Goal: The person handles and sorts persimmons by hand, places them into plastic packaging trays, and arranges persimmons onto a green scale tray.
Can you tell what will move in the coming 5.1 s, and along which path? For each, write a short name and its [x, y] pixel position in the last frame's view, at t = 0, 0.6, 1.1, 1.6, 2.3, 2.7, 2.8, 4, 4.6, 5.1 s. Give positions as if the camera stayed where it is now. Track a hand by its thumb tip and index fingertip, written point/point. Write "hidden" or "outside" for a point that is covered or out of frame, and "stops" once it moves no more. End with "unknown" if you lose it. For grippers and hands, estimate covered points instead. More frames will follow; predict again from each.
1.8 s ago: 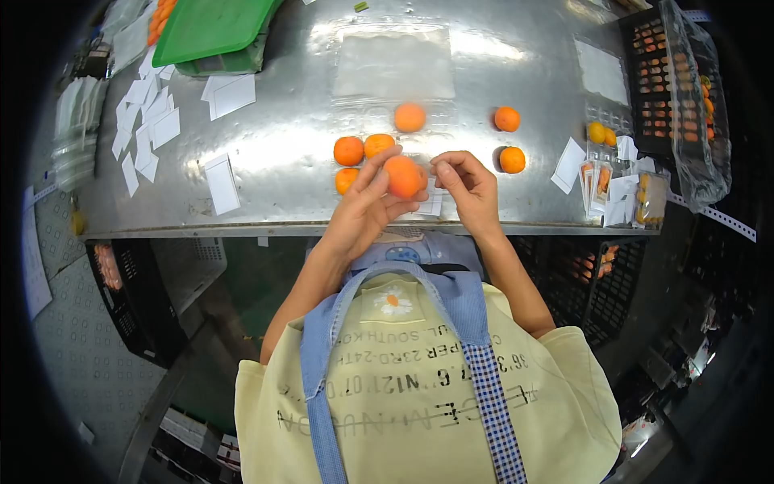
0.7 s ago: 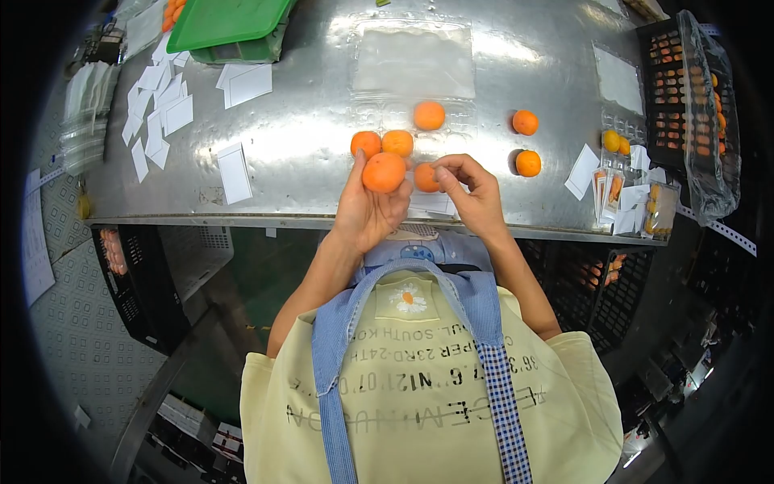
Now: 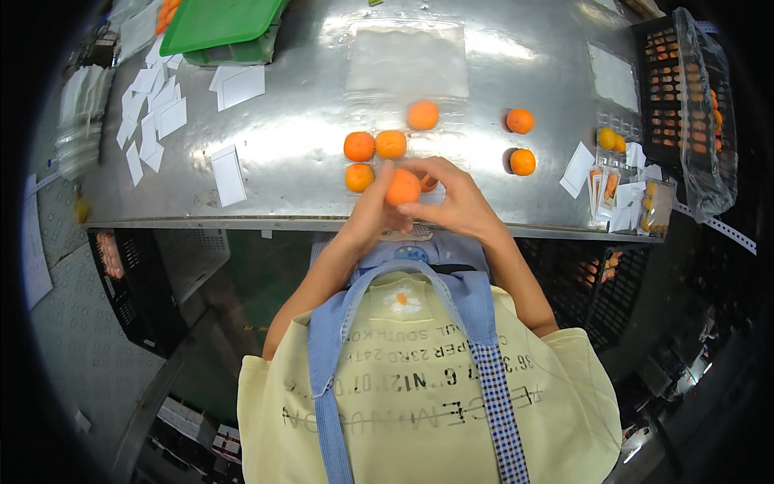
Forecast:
orange persimmon: [403, 188] [460, 113] [453, 114] [450, 117] hidden hidden hidden hidden hidden hidden
orange persimmon: [422, 115] [422, 115] [422, 115] [422, 115] [422, 115] [418, 113] [420, 113] [401, 164] [403, 171] [392, 159]
left hand: [383, 157]/[417, 188] [358, 157]/[384, 161] [369, 157]/[388, 161] [371, 164]/[386, 165] [373, 163]/[381, 159] [359, 166]/[369, 161] [359, 164]/[369, 158] [374, 161]/[399, 146] [380, 161]/[406, 156] [403, 180]/[383, 135]
right hand: [406, 208]/[407, 165] [464, 123]/[467, 99] [457, 125]/[457, 101] [454, 129]/[454, 105] [646, 71]/[649, 58] [421, 123]/[420, 102] [422, 122]/[421, 102] [416, 171]/[410, 141] [414, 178]/[412, 157] [416, 167]/[414, 144]

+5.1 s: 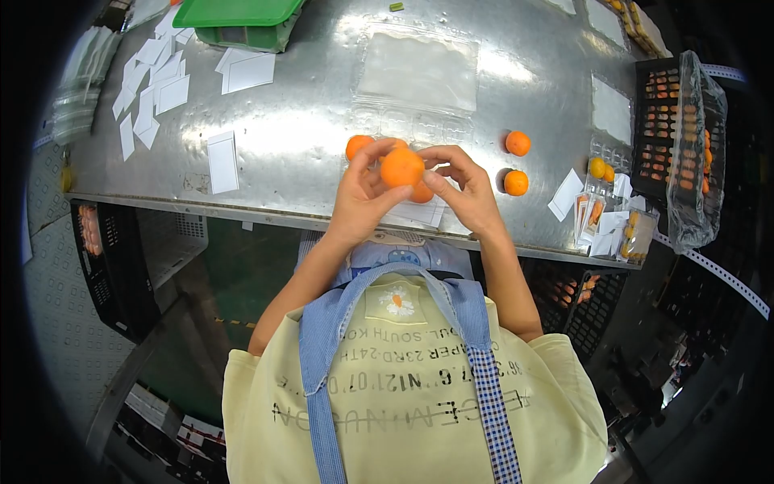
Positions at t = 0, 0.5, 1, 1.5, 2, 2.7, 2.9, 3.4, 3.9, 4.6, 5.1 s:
orange persimmon: [402, 168] [401, 167] [468, 138] [457, 132] stops
pinkish-orange persimmon: [421, 191] [421, 191] [421, 191] [421, 191] [421, 191] [419, 189] [428, 186] [417, 190] [410, 188] [385, 187] [395, 194]
left hand: [410, 190]/[395, 143] [399, 188]/[394, 144] [376, 175]/[372, 146] [373, 173]/[376, 159] [368, 172]/[371, 159] [376, 180]/[379, 168] [384, 183]/[386, 169] [427, 219]/[413, 165] [417, 216]/[408, 164] [363, 165]/[406, 164] [379, 169]/[404, 186]
right hand: [423, 179]/[423, 156] [397, 191]/[413, 146] [461, 151]/[480, 127] [456, 140]/[466, 120] [433, 178]/[439, 155] [426, 201]/[422, 173] [428, 204]/[432, 166] [434, 208]/[434, 166] [426, 193]/[425, 176] [431, 178]/[423, 180] [402, 219]/[412, 176]

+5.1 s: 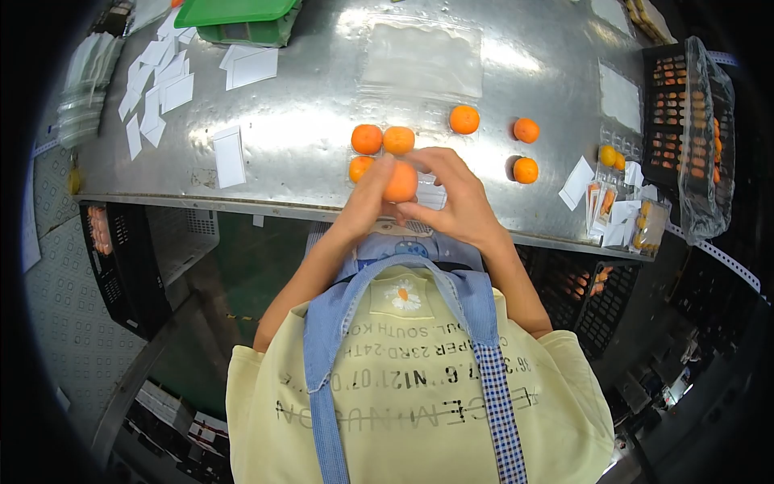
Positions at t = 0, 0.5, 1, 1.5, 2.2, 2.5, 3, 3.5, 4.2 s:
pinkish-orange persimmon: [400, 180] [428, 176] stops
yellow-orange persimmon: [525, 169] [525, 169] [525, 169] [509, 164] [395, 175] stops
deep orange persimmon: [526, 129] [526, 129] [526, 129] [526, 129] [526, 129] [526, 129] [526, 130] [459, 142] [427, 163]
left hand: [383, 156]/[410, 173] [350, 144]/[367, 143] [341, 153]/[350, 149] [358, 156]/[365, 149] [323, 160]/[329, 154] [329, 161]/[335, 153] [357, 160]/[361, 151] [413, 155]/[416, 137] [409, 148]/[423, 138]
right hand: [408, 205]/[417, 161] [432, 191]/[434, 159] [447, 185]/[452, 156] [498, 175]/[515, 153] [399, 191]/[398, 162] [397, 187]/[398, 159] [520, 137]/[535, 118] [486, 133]/[451, 145] [433, 160]/[436, 141]

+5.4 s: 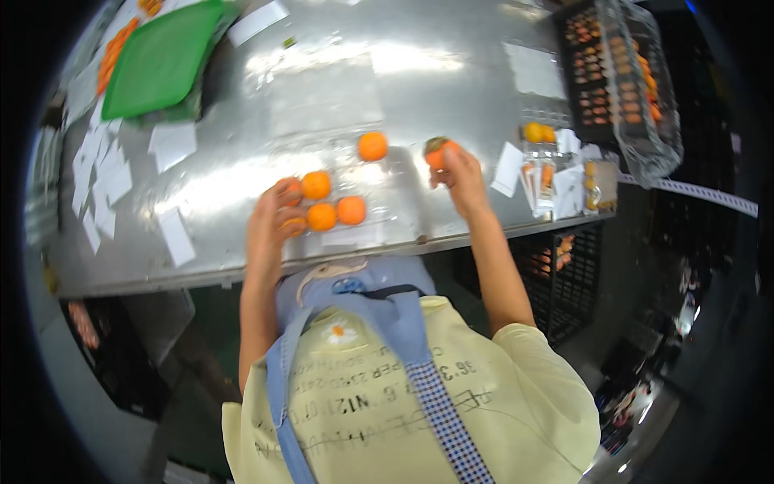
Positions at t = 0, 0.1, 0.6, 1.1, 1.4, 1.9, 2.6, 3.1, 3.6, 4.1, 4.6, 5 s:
orange persimmon: [373, 146] [373, 146] [373, 146] [373, 146] [373, 146] [373, 146] [373, 146] [381, 142] [390, 137] [317, 155] stops
pinkish-orange persimmon: [351, 211] [351, 211] [351, 211] [351, 211] [351, 211] [351, 211] [351, 211] [361, 205] [372, 200] [306, 224] stops
yellow-orange persimmon: [322, 217] [322, 217] [322, 217] [322, 217] [322, 217] [322, 217] [322, 217] [322, 217] [340, 207] [279, 235] stops
deep orange persimmon: [439, 154] [519, 128] hidden hidden hidden hidden hidden hidden hidden hidden hidden hidden
partly filled clear clamshell tray: [328, 155] [328, 155] [328, 155] [328, 155] [328, 155] [328, 155] [328, 155] [328, 155] [344, 145] [280, 168] stops
clear clamshell tray full of persimmons: hidden hidden hidden [554, 253] [553, 253] [606, 289] [292, 221] [422, 182] [495, 212] [434, 167] [449, 169] [447, 167]
left hand: [270, 194]/[287, 184] [252, 201]/[262, 190] [250, 202]/[247, 193] [287, 180]/[287, 177] [294, 178]/[284, 173] [309, 157]/[294, 140] [218, 259]/[220, 225] [268, 182]/[272, 172] [292, 160]/[291, 150] [242, 187]/[224, 169] [389, 191]/[384, 163] [425, 131]/[418, 118]
right hand: [445, 148]/[430, 143] [532, 120]/[514, 126] [614, 166]/[613, 160] [558, 269]/[555, 279] [550, 261]/[554, 269] [611, 293]/[616, 296] [349, 239]/[340, 202] [481, 217]/[474, 209] [528, 242]/[524, 233] [481, 175]/[479, 163] [459, 208]/[468, 181] [462, 211]/[457, 193]

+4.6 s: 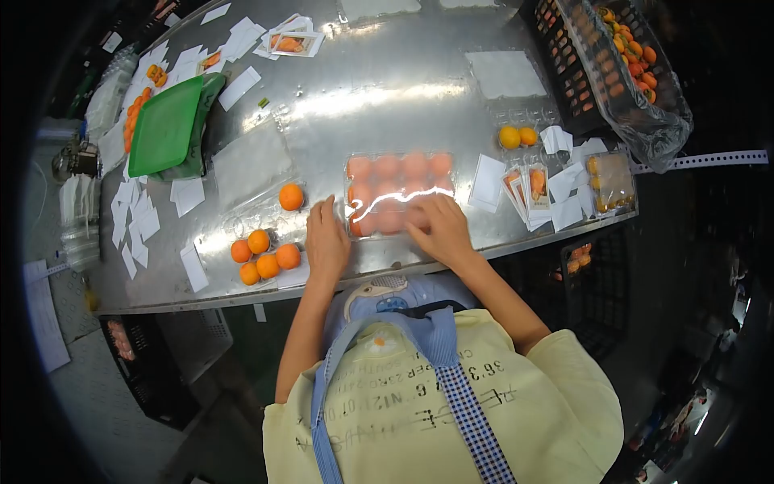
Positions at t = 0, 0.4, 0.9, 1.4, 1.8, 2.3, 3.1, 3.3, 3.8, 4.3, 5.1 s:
clear clamshell tray full of persimmons: [399, 194] [405, 192] [377, 190] [377, 186] [383, 183] [381, 183] [376, 190] [376, 189] [383, 184] stops
left hand: [341, 222]/[331, 197] [378, 160]/[374, 149] [348, 212]/[353, 208] [339, 223]/[342, 216] [341, 224]/[346, 218] [346, 226]/[346, 227] [349, 234]/[351, 239] [356, 247]/[358, 247] [341, 236]/[345, 236] [317, 251]/[321, 247] [281, 254]/[280, 241]
right hand: [413, 231]/[415, 202] [423, 234]/[411, 216] [393, 164]/[390, 151] [336, 231]/[327, 215] [342, 229]/[319, 205] [334, 231]/[326, 219] [344, 77]/[320, 74] [339, 75]/[320, 64] [421, 153]/[420, 143] [368, 178]/[369, 155] [360, 180]/[359, 156]

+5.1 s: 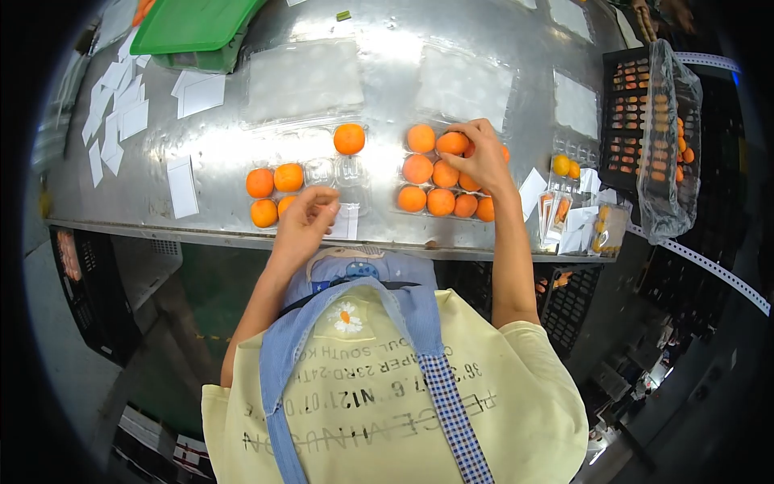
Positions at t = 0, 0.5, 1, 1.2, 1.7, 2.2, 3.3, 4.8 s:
orange persimmon: [452, 144] [383, 196] [380, 201] [380, 199] [354, 189] [374, 206] [368, 199] [446, 155]
left hand: [339, 210]/[338, 191] [394, 219]/[390, 173] [389, 222]/[387, 177] [389, 218]/[386, 172] [325, 170]/[372, 180] [355, 183]/[390, 211] [358, 194]/[358, 183] [333, 194]/[337, 173]
right hand: [449, 155]/[456, 131] [393, 194]/[391, 174] [404, 181]/[390, 180] [408, 178]/[394, 179] [392, 195]/[391, 163] [381, 201]/[374, 184] [368, 218]/[373, 180] [436, 169]/[448, 142]

